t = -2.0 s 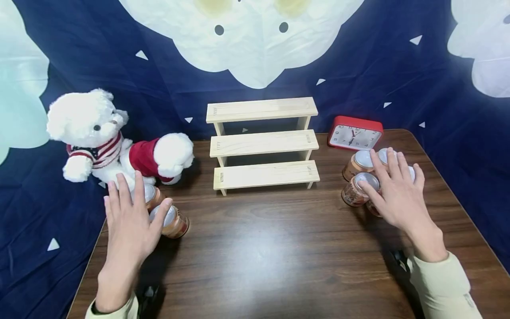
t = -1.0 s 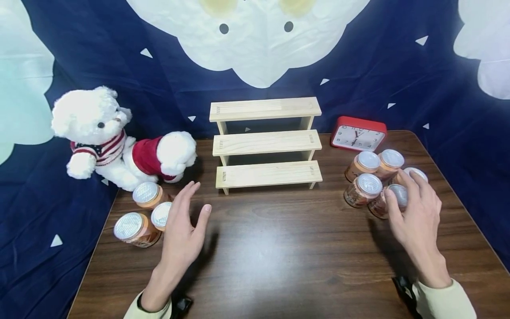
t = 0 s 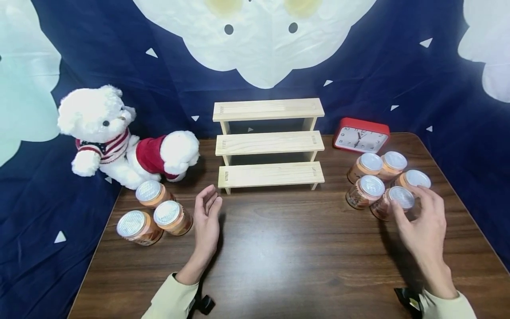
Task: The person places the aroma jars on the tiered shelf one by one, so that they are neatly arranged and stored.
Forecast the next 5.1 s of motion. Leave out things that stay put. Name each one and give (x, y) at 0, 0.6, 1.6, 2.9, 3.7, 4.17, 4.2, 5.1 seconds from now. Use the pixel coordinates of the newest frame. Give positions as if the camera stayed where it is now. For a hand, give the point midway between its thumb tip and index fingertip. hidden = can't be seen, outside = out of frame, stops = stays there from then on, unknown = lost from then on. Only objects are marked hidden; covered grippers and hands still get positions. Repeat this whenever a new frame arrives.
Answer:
orange aroma jar with white lid: (392, 204) (392, 204) (392, 203) (404, 204) (381, 190) (356, 188) (354, 187) (317, 170)
left hand: (208, 193) (213, 183) stops
right hand: (397, 196) (398, 199) (397, 200) (411, 198) (388, 183) (362, 179) (360, 179) (318, 160)

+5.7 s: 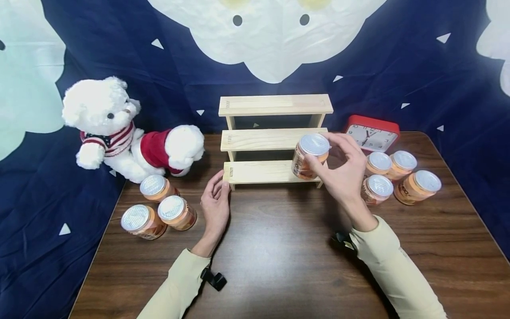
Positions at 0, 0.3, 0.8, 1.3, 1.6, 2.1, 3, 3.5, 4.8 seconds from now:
orange aroma jar with white lid: (310, 157) (300, 146) (282, 133) (272, 118) (264, 110) (252, 95) (244, 91) stops
right hand: (307, 144) (296, 133) (277, 118) (265, 103) (256, 94) (243, 78) (235, 77) (232, 74) (239, 70)

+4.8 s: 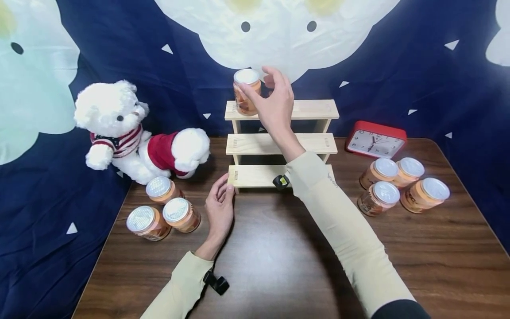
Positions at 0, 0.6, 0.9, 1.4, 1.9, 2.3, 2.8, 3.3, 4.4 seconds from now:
right hand: (245, 74) (257, 83) (261, 95) (271, 112) (287, 125) (297, 147) (319, 162) (342, 172) (392, 186)

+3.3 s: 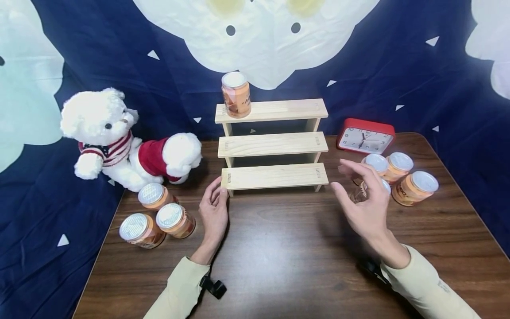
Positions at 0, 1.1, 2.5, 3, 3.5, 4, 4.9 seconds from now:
orange aroma jar with white lid: (370, 193) (370, 193) (370, 194) (370, 194) (370, 196) (371, 195) (364, 179)
right hand: (332, 170) (382, 181) (372, 189) (372, 190) (371, 191) (373, 189) (364, 170)

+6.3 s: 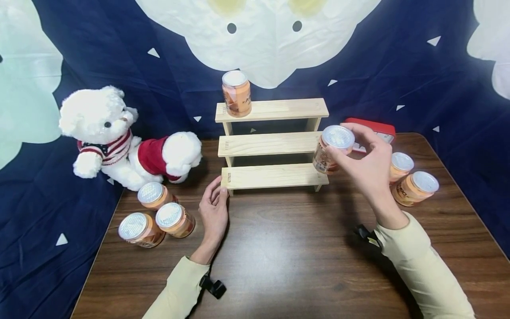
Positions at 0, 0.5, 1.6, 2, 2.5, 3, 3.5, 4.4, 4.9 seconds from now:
orange aroma jar with white lid: (333, 149) (316, 143) (298, 118) (291, 111) (287, 104) (283, 102) (280, 99) (276, 94) (276, 93)
right hand: (328, 135) (310, 129) (291, 100) (284, 94) (281, 87) (276, 85) (273, 84) (268, 78) (268, 77)

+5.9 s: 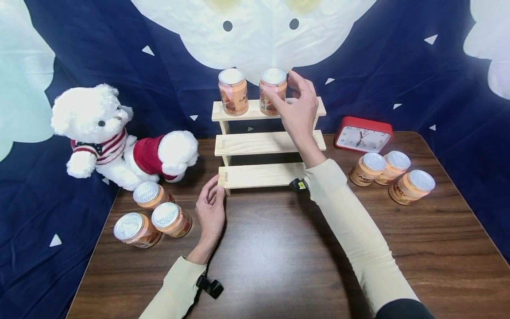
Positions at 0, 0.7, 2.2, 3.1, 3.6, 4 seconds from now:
right hand: (270, 78) (282, 92) (355, 118) (394, 157) (409, 170) (420, 175)

